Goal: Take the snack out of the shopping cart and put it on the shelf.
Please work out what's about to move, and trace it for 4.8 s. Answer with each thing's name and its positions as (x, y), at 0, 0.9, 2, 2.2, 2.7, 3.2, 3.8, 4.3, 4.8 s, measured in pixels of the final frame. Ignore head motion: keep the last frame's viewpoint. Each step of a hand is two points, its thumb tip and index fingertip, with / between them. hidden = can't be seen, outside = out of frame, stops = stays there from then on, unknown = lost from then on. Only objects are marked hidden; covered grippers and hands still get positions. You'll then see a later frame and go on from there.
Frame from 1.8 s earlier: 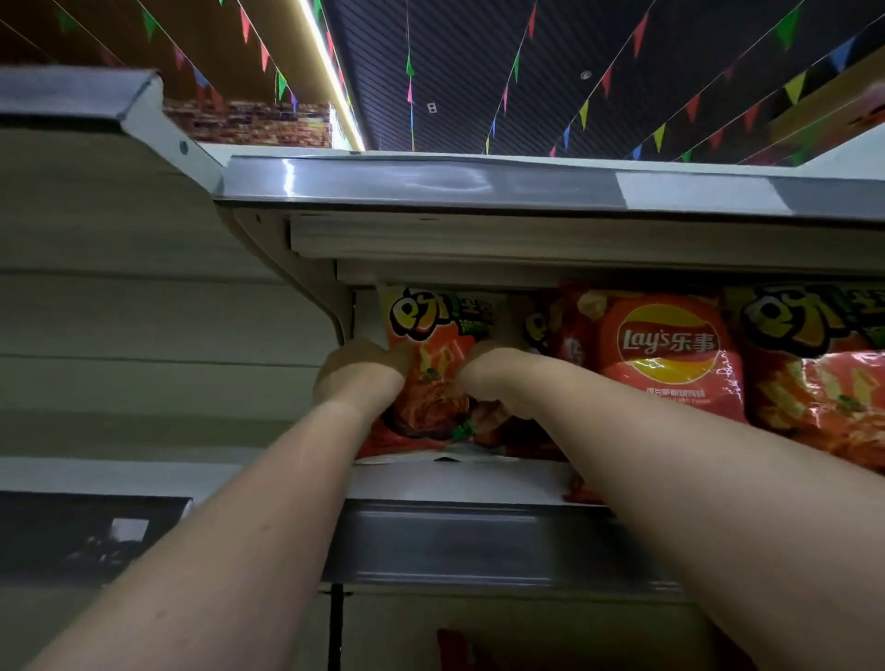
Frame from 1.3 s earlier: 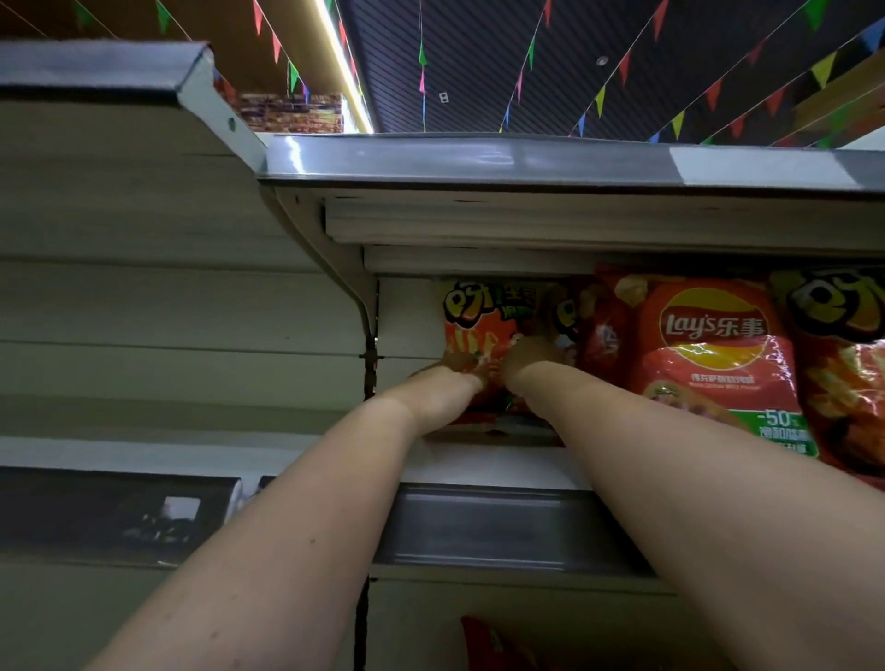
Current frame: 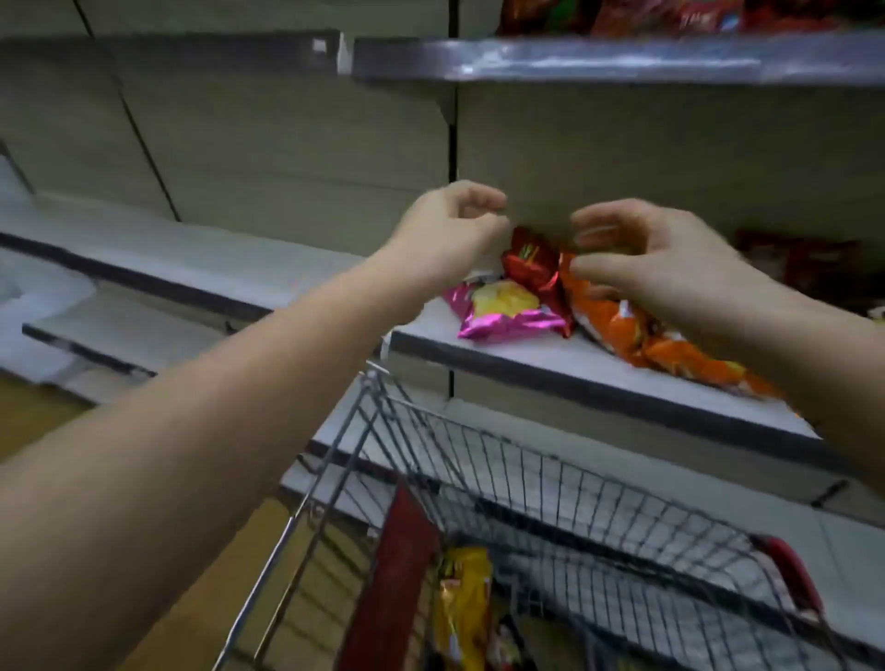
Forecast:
dark brown potato snack bag: (506, 646) (506, 646) outside outside (552, 655) (550, 645) (455, 589) (465, 581) (485, 520)
yellow potato snack bag: (463, 605) (463, 605) (463, 605) (463, 605) (463, 605) (463, 605) (493, 600) (508, 608) (543, 539)
left hand: (501, 213)/(511, 200) (522, 639)/(517, 632) outside/(509, 644) outside/(516, 639) (563, 668)/(532, 633) (546, 628)/(540, 639) (463, 583)/(424, 563) (476, 582)/(435, 551) (506, 517)/(456, 482)
right hand: (560, 261)/(556, 211) outside/(566, 652) outside outside (579, 586)/(572, 609) (563, 616)/(554, 630) (479, 582)/(499, 585) (489, 602)/(511, 601) (520, 528)/(557, 517)

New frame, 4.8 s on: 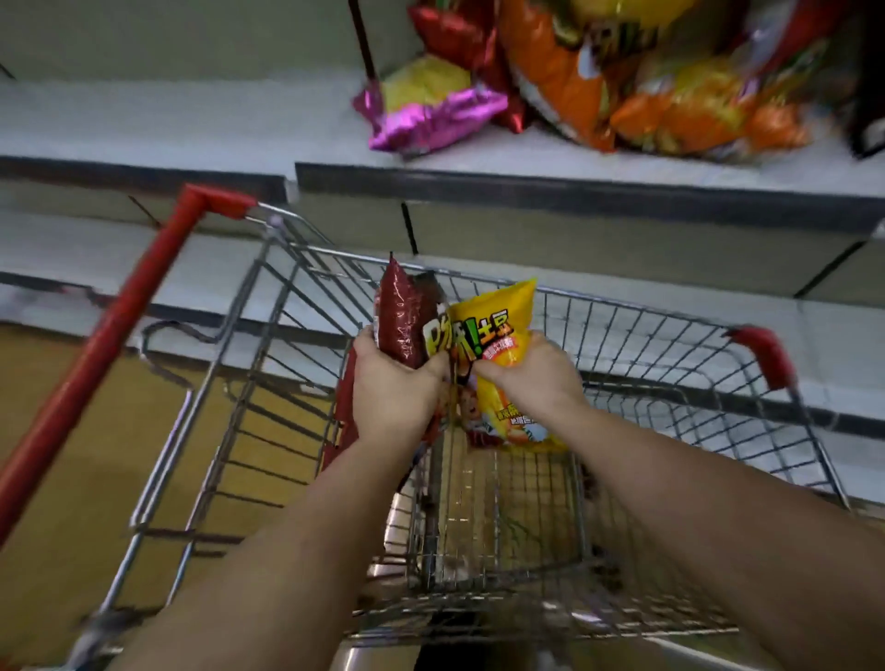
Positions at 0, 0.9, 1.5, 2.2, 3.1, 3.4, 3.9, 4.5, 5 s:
dark brown potato snack bag: (412, 353) outside hidden hidden outside outside outside outside outside
yellow potato snack bag: (498, 367) outside hidden hidden hidden hidden outside outside outside
right hand: (472, 360)/(516, 344) outside unknown

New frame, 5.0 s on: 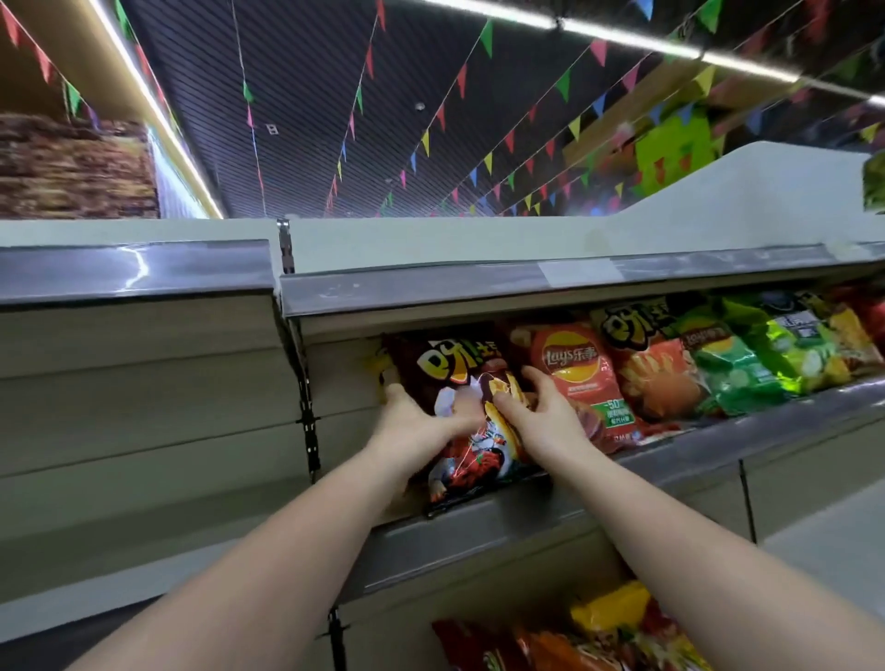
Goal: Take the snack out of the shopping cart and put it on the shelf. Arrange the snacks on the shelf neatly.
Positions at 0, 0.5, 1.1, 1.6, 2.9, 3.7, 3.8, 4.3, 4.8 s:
left hand: (483, 413)/(411, 392) (461, 451)/(414, 411) (489, 453)/(429, 369) outside/(463, 585) outside (850, 640)/(788, 622) (832, 618)/(778, 605) (750, 556)/(710, 559) (755, 544)/(720, 555)
right hand: (494, 387)/(519, 361) (482, 400)/(505, 367) (535, 401)/(548, 374) outside/(732, 647) outside outside outside/(858, 580) (763, 547)/(749, 546) (742, 528)/(730, 533)

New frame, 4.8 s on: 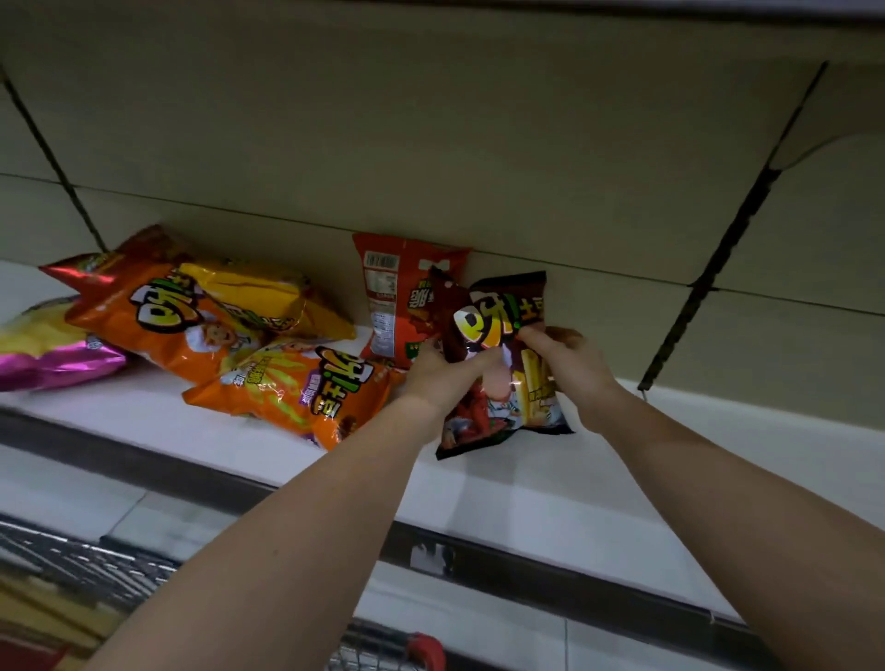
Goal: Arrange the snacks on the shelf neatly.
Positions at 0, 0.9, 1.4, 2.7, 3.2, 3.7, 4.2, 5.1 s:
dark brown potato snack bag: (498, 362) (291, 342) (330, 353) (386, 338) (442, 432) hidden hidden hidden
red tomato-flavor potato snack bag: (404, 297) (413, 319) (450, 389) (485, 329) (644, 461) hidden hidden hidden
left hand: (501, 350)/(469, 338) (310, 316)/(254, 301) (342, 335)/(287, 313) (408, 342)/(330, 299) (458, 522)/(368, 341) unknown
right hand: (518, 327)/(526, 331) (389, 316)/(422, 278) (482, 466)/(475, 401) (460, 317)/(503, 331) (585, 454)/(698, 456) unknown

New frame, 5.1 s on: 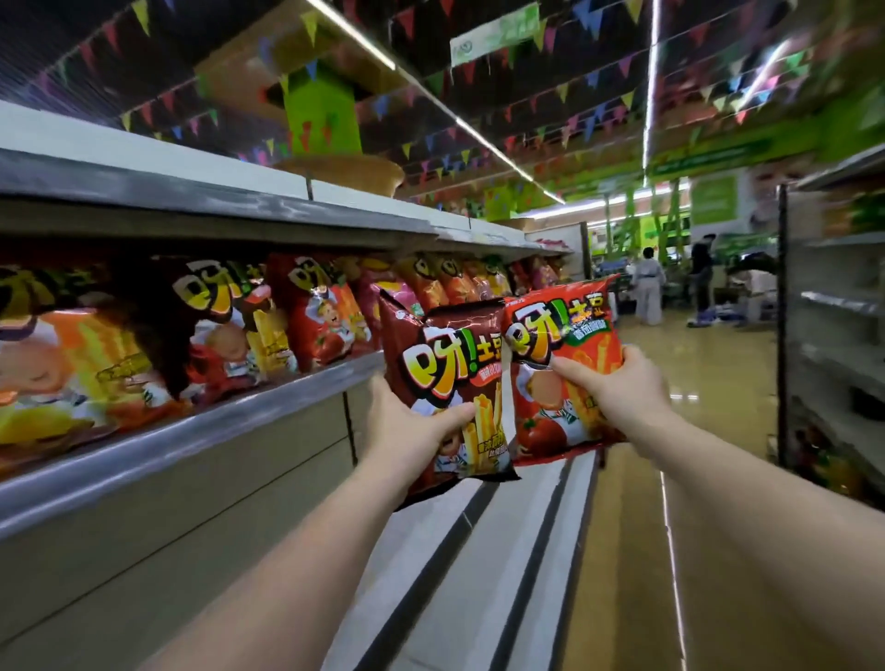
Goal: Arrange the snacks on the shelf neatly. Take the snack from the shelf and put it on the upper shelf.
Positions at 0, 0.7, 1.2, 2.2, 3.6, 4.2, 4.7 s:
dark brown potato snack bag: (447, 394) (549, 321) (556, 291) (530, 276) (519, 277) (529, 275) (537, 275)
red tomato-flavor potato snack bag: (564, 371) (609, 315) (598, 285) (550, 276) (512, 283) (527, 278) (546, 276)
left hand: (479, 400)/(419, 370) (565, 322)/(531, 308) (571, 290)/(542, 282) (528, 265)/(500, 272) (515, 282)/(496, 270) (520, 278)/(510, 265) (534, 286)/(526, 275)
right hand: (547, 358)/(588, 356) (598, 304)/(620, 305) (592, 278)/(605, 277) (551, 265)/(551, 274) (512, 275)/(506, 279) (524, 270)/(519, 260) (541, 285)/(533, 278)

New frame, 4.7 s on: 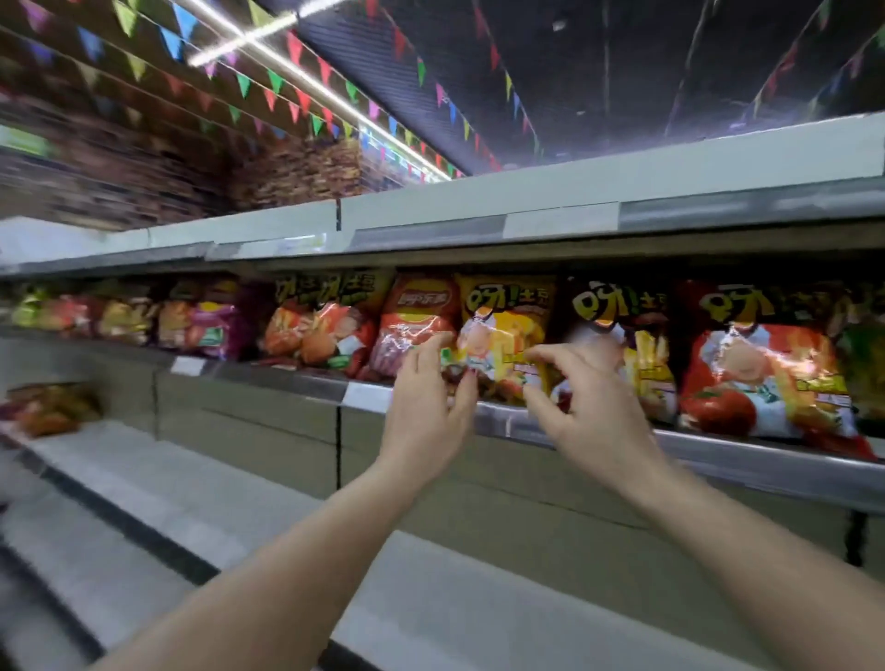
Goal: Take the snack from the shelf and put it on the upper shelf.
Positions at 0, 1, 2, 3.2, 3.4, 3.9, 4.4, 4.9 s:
orange potato snack bag: hidden (45, 420) (45, 420) (45, 420) (46, 423) (60, 435) stops
yellow potato snack bag: hidden (76, 402) (76, 402) (76, 402) (76, 402) (76, 402) (72, 399) (98, 385)
left hand: (468, 371)/(447, 329) outside outside (16, 402)/(15, 402) (30, 406)/(33, 402) (39, 408)/(45, 408) (43, 418)/(51, 410) (50, 417)/(50, 418)
right hand: (523, 380)/(519, 346) (17, 437)/(32, 416) (4, 407)/(13, 403) (41, 406)/(50, 406) (46, 407)/(58, 406) (58, 411)/(75, 418) (53, 400)/(70, 386) (82, 372)/(91, 366)

